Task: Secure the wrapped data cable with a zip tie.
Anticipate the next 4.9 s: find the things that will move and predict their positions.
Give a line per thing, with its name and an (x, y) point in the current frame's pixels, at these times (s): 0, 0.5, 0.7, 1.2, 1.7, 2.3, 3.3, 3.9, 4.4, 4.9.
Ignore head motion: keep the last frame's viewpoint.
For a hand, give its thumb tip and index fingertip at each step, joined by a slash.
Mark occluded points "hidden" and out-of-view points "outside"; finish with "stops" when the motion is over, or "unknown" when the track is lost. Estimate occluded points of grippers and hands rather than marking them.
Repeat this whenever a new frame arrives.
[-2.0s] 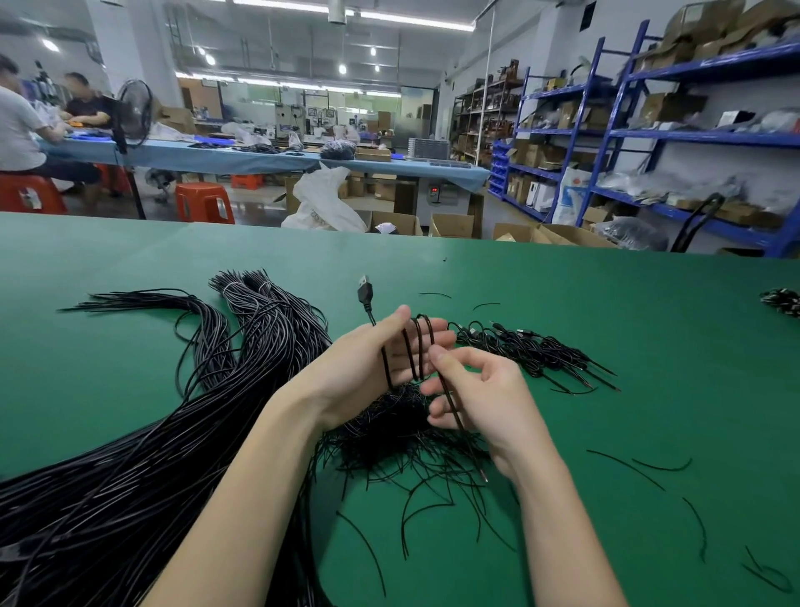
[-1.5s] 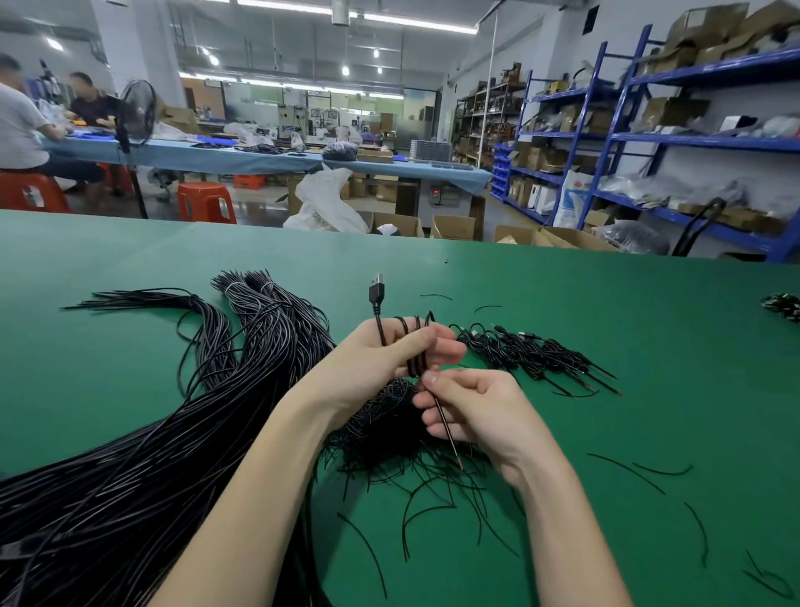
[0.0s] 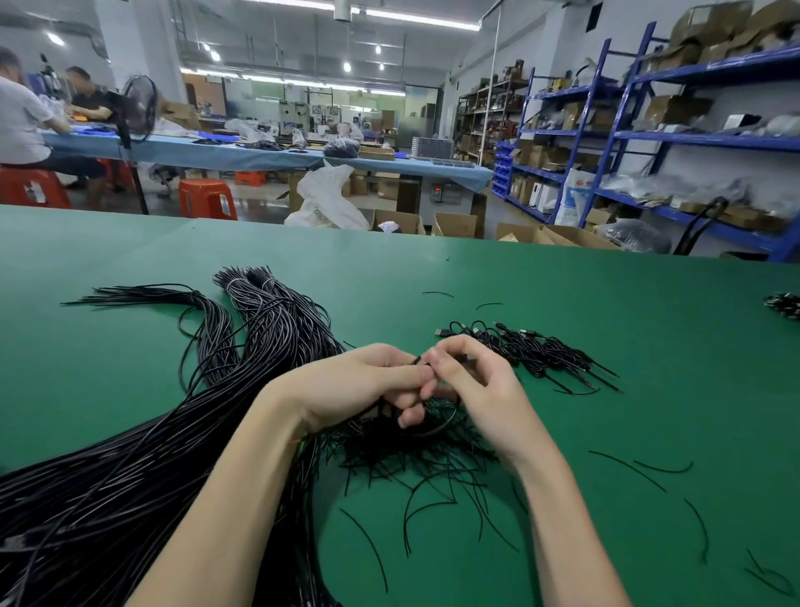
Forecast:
black USB data cable: (425, 394) (436, 413) (450, 399) (442, 377) (456, 379) (434, 403) (454, 379) (454, 376) (447, 405) (449, 408)
left hand: (437, 372)/(424, 400) (444, 384)/(434, 412) (454, 366)/(451, 398) (443, 348)/(437, 379) (456, 356)/(474, 380) (458, 393)/(460, 411) (450, 376)/(449, 391) (445, 374)/(454, 397) (455, 398)/(468, 416) (457, 403)/(471, 419)
right hand: (423, 353)/(425, 368) (428, 351)/(434, 388) (445, 354)/(440, 371) (456, 350)/(457, 349) (447, 326)/(430, 346) (439, 346)/(420, 370) (442, 353)/(448, 371) (444, 361)/(437, 366) (459, 380)/(445, 379) (467, 383)/(453, 376)

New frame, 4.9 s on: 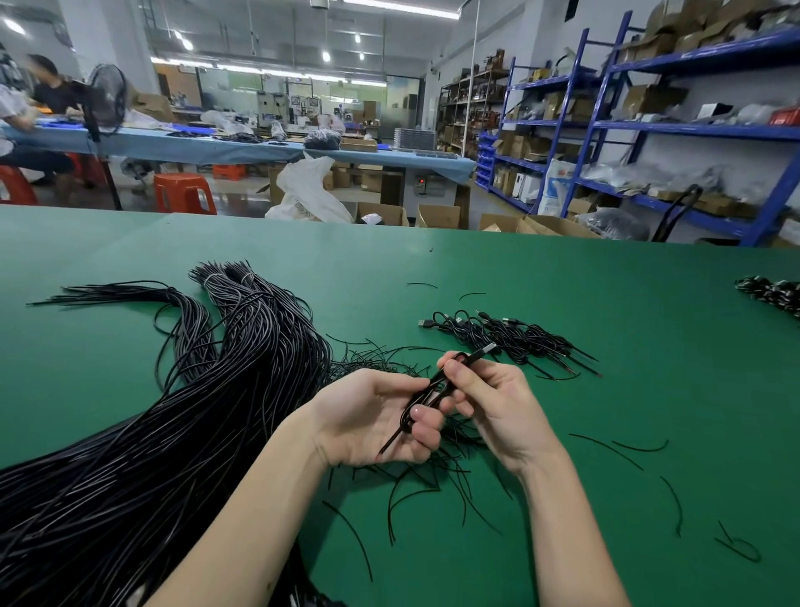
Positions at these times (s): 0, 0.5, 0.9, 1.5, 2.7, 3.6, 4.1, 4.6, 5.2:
black USB data cable: (430, 397) (388, 337) (377, 341) (404, 355) (416, 357) (410, 367) (412, 342) (427, 338) (412, 368)
short black twist tie: hidden hidden (429, 393) (396, 358) (413, 368) (425, 362) (422, 337) (432, 341) (418, 363)
left hand: (437, 391)/(452, 407) (384, 348)/(388, 366) (372, 349)/(376, 371) (396, 356)/(399, 377) (404, 348)/(398, 364) (423, 364)/(415, 371) (419, 339)/(417, 343) (432, 347)/(429, 343) (418, 368)/(418, 362)
right hand: (447, 371)/(433, 365) (416, 396)/(419, 389) (430, 392)/(426, 395) (403, 368)/(406, 365) (419, 383)/(419, 370) (430, 355)/(453, 358) (433, 340)/(449, 346) (432, 343)/(439, 340) (419, 360)/(423, 364)

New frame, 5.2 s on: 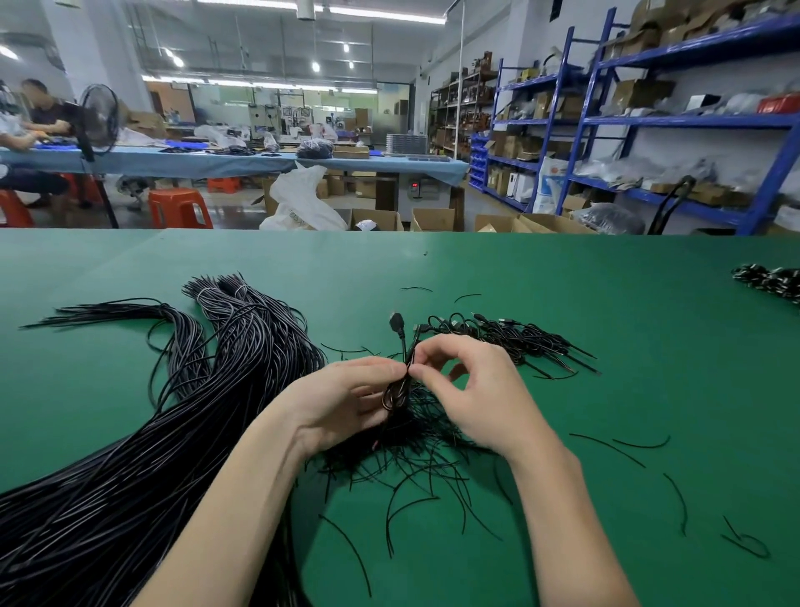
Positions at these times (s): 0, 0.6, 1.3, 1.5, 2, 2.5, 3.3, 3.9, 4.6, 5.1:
black USB data cable: (402, 374) (410, 366) (392, 370) (397, 360) (391, 360) (389, 353) (379, 365) (374, 355) (383, 361) (375, 361)
short black twist tie: (409, 369) (414, 387) (401, 371) (403, 366) (395, 372) (397, 360) (392, 360) (389, 356) (393, 358) (392, 362)
left hand: (408, 374)/(409, 368) (406, 393)/(401, 373) (400, 378)/(408, 375) (406, 377)/(398, 361) (391, 371)/(368, 347) (392, 367)/(395, 343) (392, 364)/(391, 357) (383, 358)/(378, 343) (398, 373)/(389, 352) (388, 360)/(388, 350)
right hand: (410, 365)/(413, 369) (420, 392)/(411, 382) (403, 378)/(406, 368) (404, 361)/(410, 374) (394, 380)/(401, 370) (398, 358)/(399, 363) (398, 364)/(395, 361) (397, 364)/(397, 345) (398, 350)/(400, 363) (399, 378)/(396, 365)

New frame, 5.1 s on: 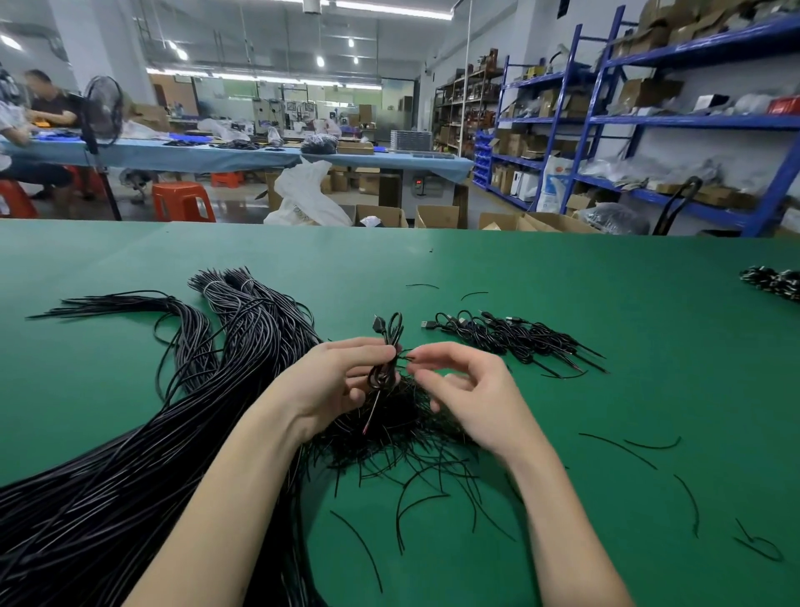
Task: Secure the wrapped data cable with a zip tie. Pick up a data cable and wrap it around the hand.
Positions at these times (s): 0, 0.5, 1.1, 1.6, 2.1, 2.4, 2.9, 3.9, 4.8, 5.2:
black USB data cable: (386, 357) (400, 349) (396, 350) (381, 347) (387, 344) (389, 342) (403, 350) (429, 327) (459, 329) (459, 329)
left hand: (400, 356)/(399, 347) (404, 357)/(398, 338) (409, 370)/(402, 345) (391, 351)/(398, 350) (398, 355)/(393, 332) (398, 352)/(387, 332) (406, 358)/(401, 342) (404, 395)/(402, 373) (401, 399)/(399, 378) (337, 369)/(329, 355)
right hand: (411, 374)/(408, 362) (401, 366)/(406, 373) (405, 361)/(405, 379) (399, 356)/(403, 358) (409, 358)/(410, 362) (410, 349)/(409, 350) (419, 355)/(413, 354) (432, 333)/(429, 319) (420, 345)/(418, 329) (375, 402)/(374, 383)

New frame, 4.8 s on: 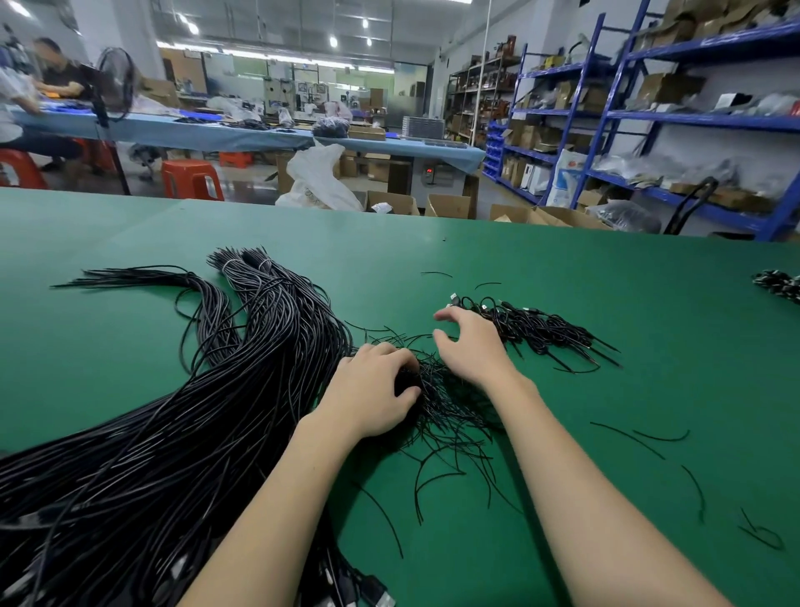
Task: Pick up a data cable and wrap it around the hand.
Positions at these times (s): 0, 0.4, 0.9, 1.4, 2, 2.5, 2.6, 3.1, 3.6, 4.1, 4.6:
black USB data cable: hidden hidden (348, 337) (385, 302) (455, 324) (440, 354) (437, 356) (462, 375) (407, 354) (457, 377) (462, 418)
left hand: (420, 382)/(418, 361) (359, 349)/(350, 336) (352, 353)/(349, 352) (396, 311)/(396, 314) (421, 332)/(424, 364) (435, 373)/(453, 314) (442, 377)/(457, 345) (452, 386)/(451, 367) (399, 298)/(403, 310) (372, 279)/(376, 293) (359, 261)/(384, 277)
right hand: (438, 330)/(436, 315) (395, 383)/(394, 365) (411, 380)/(404, 369) (397, 366)/(404, 361) (443, 335)/(439, 337) (441, 366)/(438, 365) (435, 378)/(432, 373) (473, 379)/(473, 375) (396, 365)/(386, 351) (452, 362)/(434, 388) (459, 420)/(444, 431)

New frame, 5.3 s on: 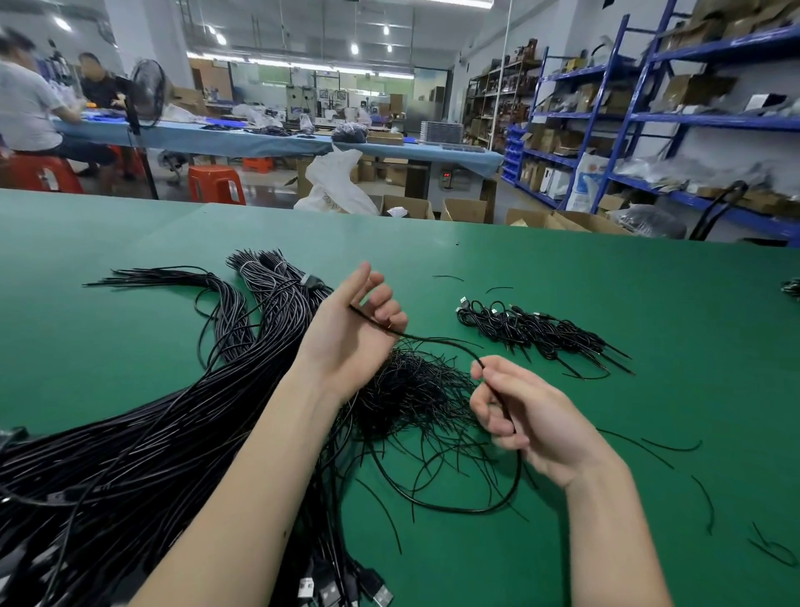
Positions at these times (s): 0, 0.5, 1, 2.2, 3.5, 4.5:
black USB data cable: (500, 400) (468, 390) (434, 341) (421, 361) (409, 344) (443, 374)
left hand: (370, 263)/(378, 283) (441, 305)/(460, 381) (445, 341)/(461, 334) (455, 381)/(440, 404) (437, 321)/(459, 351) (487, 370)/(481, 402)
right hand: (480, 377)/(470, 381) (450, 377)/(462, 411) (445, 338)/(438, 360) (439, 341)/(433, 368) (456, 327)/(444, 344) (454, 393)/(441, 334)

